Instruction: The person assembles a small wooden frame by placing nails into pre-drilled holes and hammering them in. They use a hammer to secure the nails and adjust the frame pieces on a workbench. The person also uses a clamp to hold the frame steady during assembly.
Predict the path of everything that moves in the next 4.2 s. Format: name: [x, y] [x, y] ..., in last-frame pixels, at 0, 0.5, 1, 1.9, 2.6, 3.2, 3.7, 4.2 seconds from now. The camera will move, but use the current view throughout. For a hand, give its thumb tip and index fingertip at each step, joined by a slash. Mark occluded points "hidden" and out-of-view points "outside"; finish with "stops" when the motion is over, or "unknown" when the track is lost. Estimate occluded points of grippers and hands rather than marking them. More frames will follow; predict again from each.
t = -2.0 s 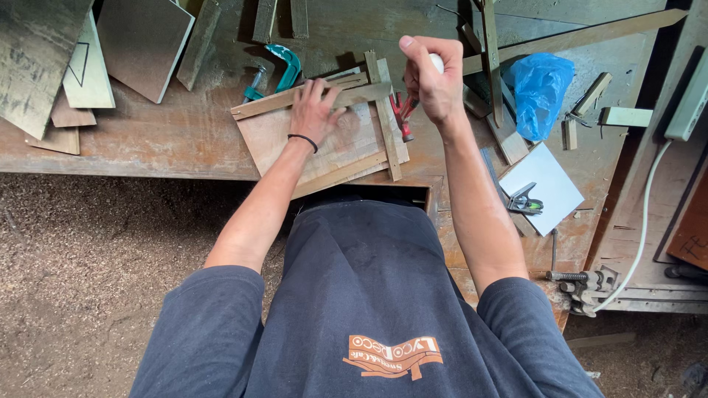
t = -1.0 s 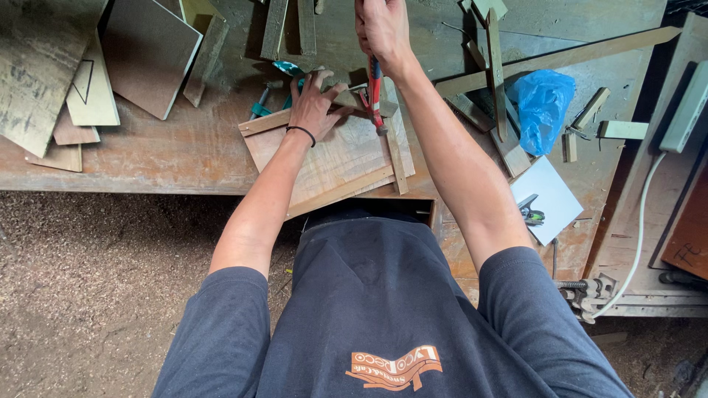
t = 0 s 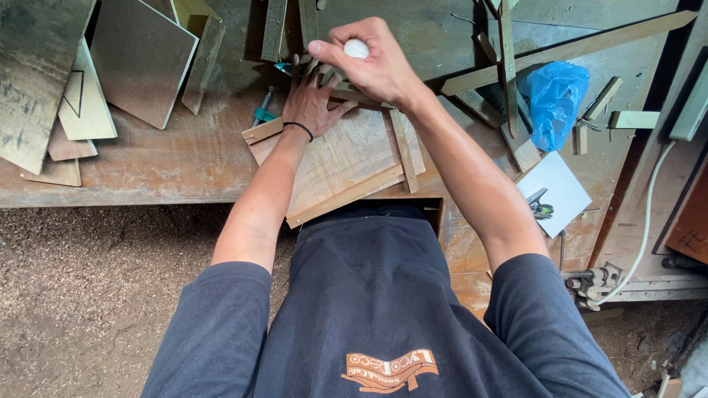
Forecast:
red claw hammer: [357, 52] [409, 87] [446, 107] [529, 174] [526, 204] [525, 224] [521, 197] [504, 215]
plywood panel with wooden frame: [336, 157] [339, 157] [331, 157] [307, 134] stops
short loose wooden strip: [348, 95] [351, 97] [347, 94] [334, 75] stops
small metal nail: hidden hidden hidden [460, 120] [497, 161] [499, 161] [439, 148] [442, 165]
left hand: [355, 105]/[339, 68] [359, 108]/[346, 69] [356, 104]/[340, 62] [448, 122]/[456, 116] [494, 168]/[494, 157] [485, 152]/[483, 160] [434, 152]/[428, 154] [434, 168]/[431, 165]
right hand: [313, 46]/[349, 67] [410, 47]/[413, 72] [498, 103]/[495, 133] [603, 164]/[580, 194] [509, 161]/[501, 169] [516, 163]/[508, 180] [532, 180]/[529, 202] [508, 232]/[504, 236]

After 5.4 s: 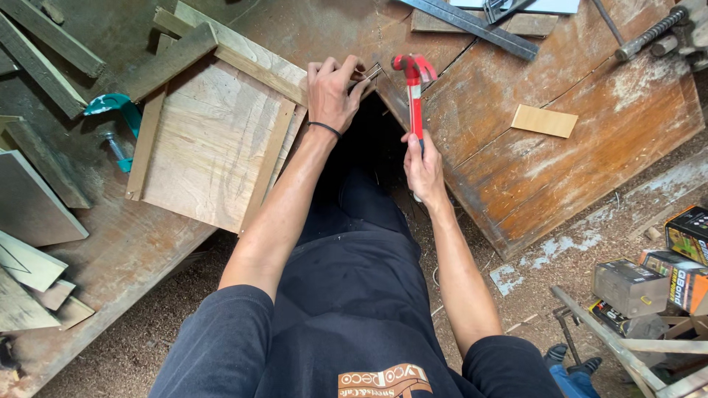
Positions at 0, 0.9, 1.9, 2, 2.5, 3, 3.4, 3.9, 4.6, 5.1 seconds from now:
red claw hammer: [416, 122] [402, 125] [400, 122] [398, 120] [397, 124] [413, 117] [395, 120] [399, 120] [396, 119] [413, 114]
right hand: [412, 134]/[405, 139] [399, 137]/[400, 130] [399, 137]/[399, 129] [397, 134]/[398, 125] [396, 136]/[397, 131] [410, 131]/[408, 130] [394, 134]/[394, 129] [396, 134]/[398, 128] [397, 136]/[399, 129] [410, 128]/[410, 126]

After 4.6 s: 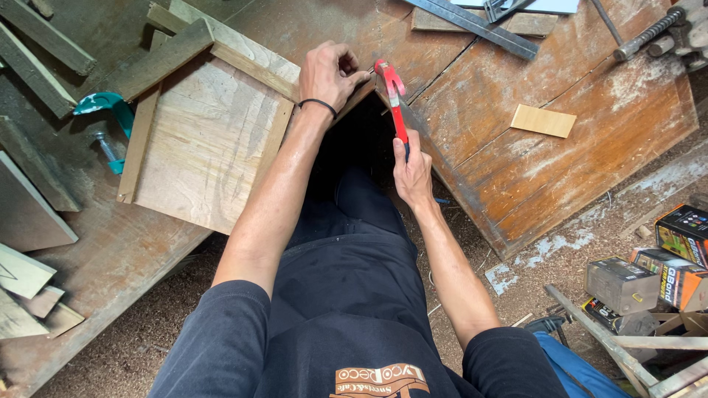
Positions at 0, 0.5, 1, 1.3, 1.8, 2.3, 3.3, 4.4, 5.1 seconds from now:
red claw hammer: [398, 123] [416, 117] [441, 58] outside outside outside [193, 99] [170, 203] [124, 216]
plywood panel with wooden frame: [211, 137] [211, 137] [211, 137] [211, 137] [211, 137] [211, 137] [212, 224] [169, 237] [162, 247]
short loose wooden strip: [164, 61] [164, 61] [164, 61] [164, 61] [164, 61] [164, 61] [164, 61] [127, 277] [97, 271]
small metal nail: [372, 73] [373, 68] [394, 53] [406, 38] hidden hidden hidden hidden hidden
left hand: [369, 75]/[351, 68] [365, 83]/[366, 76] [387, 57]/[379, 56] [398, 43]/[386, 37] outside/[356, 8] [374, 10]/[368, 11] [206, 213]/[177, 218] [198, 206]/[191, 202] [205, 212]/[189, 220]
right hand: [399, 140]/[401, 133] [412, 132]/[413, 130] [411, 86]/[429, 84] [415, 31]/[448, 14] outside outside [231, 114]/[205, 93] [195, 203]/[174, 194] [135, 207]/[108, 202]

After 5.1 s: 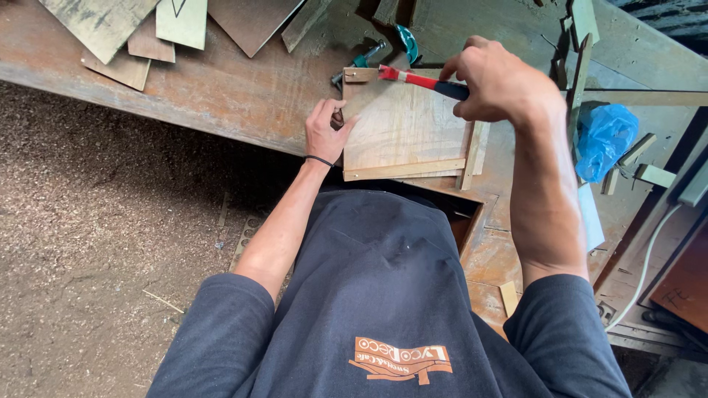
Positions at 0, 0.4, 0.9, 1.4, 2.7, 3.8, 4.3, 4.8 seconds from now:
red claw hammer: [429, 84] [408, 65] [358, 79] [316, 40] [346, 51] [326, 58] [313, 27] [337, 38]
plywood panel with wooden frame: [412, 124] [411, 124] [405, 123] [412, 129] [410, 133] [407, 128] [423, 129] [432, 125]
short loose wooden strip: [371, 63] [372, 67] [373, 98] [377, 100] [375, 109] [370, 97] [399, 77] [407, 75]
left hand: [358, 118]/[344, 104] [373, 109]/[350, 101] [368, 100]/[362, 105] [369, 103]/[360, 105] [352, 112]/[352, 107] [345, 69]/[327, 59] [353, 72]/[329, 54] [357, 75]/[337, 55]
right hand: [466, 105]/[445, 72] [410, 48]/[421, 28] [297, 9]/[333, 34] [243, 7]/[269, 22] outside/[289, 1] [254, 14]/[298, 37] [276, 29]/[314, 51] [315, 41]/[338, 53]

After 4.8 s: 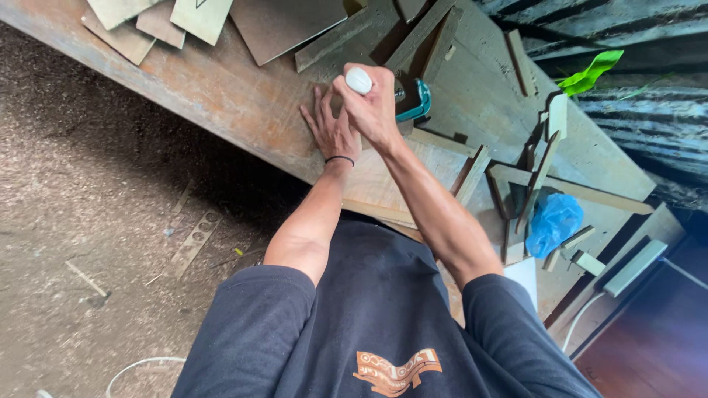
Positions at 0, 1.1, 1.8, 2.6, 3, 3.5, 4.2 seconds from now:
red claw hammer: [360, 82] [381, 95] [386, 100] [400, 121] [407, 130] [401, 132] [385, 136]
plywood panel with wooden frame: [409, 179] [398, 181] [395, 179] [397, 189] stops
short loose wooden strip: [398, 128] [381, 137] [375, 141] [369, 146] [369, 149] [359, 147] [356, 147]
left hand: [357, 113]/[346, 90] [367, 149]/[361, 132] [364, 153]/[357, 138] [358, 156]/[351, 134] [361, 159]/[349, 131] [360, 159]/[344, 132] [355, 156]/[340, 132]
right hand: [340, 77]/[356, 94] [382, 21]/[379, 46] [392, 36]/[384, 58] [402, 73]/[401, 80] [395, 79]/[405, 100] [407, 80]/[398, 90] [403, 92]/[401, 118]

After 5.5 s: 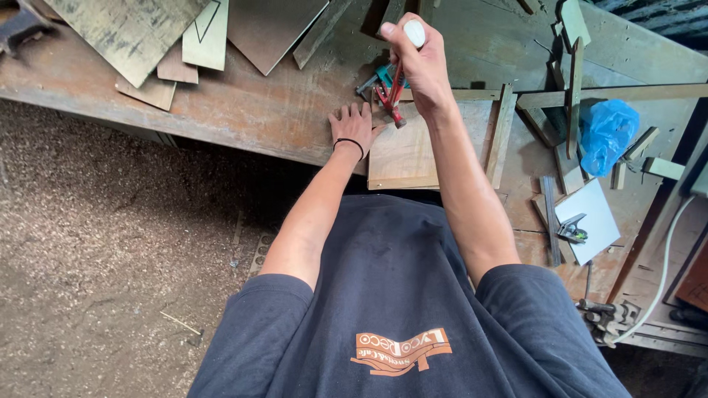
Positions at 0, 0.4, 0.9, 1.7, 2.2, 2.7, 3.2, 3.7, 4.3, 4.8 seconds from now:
red claw hammer: [398, 80] [365, 49] [383, 82] [392, 63] [399, 73] [417, 46] [415, 60] [389, 88] [377, 97] [381, 87]
plywood panel with wooden frame: [434, 142] [434, 140] [430, 139] [437, 137] [434, 137] [436, 126] [437, 134] [431, 144] [425, 142] [425, 140]
short loose wooden strip: [383, 116] [383, 120] [390, 116] [386, 119] [385, 119] [400, 109] [397, 111] [390, 118] stops
left hand: [382, 129]/[362, 106] [386, 132]/[362, 120] [392, 131]/[356, 112] [392, 122]/[366, 96] [389, 124]/[368, 95] [389, 125]/[374, 105] [392, 128]/[370, 107] [392, 134]/[369, 100] [397, 146]/[363, 98] [395, 127]/[361, 96]
right hand: [388, 26]/[398, 47] [333, 40]/[358, 65] [346, 71]/[377, 78] [367, 65]/[377, 83] [379, 72]/[386, 88] outside/[389, 9] [387, 23]/[401, 19] [384, 55]/[388, 47] [375, 91]/[381, 87] [384, 79]/[385, 73]

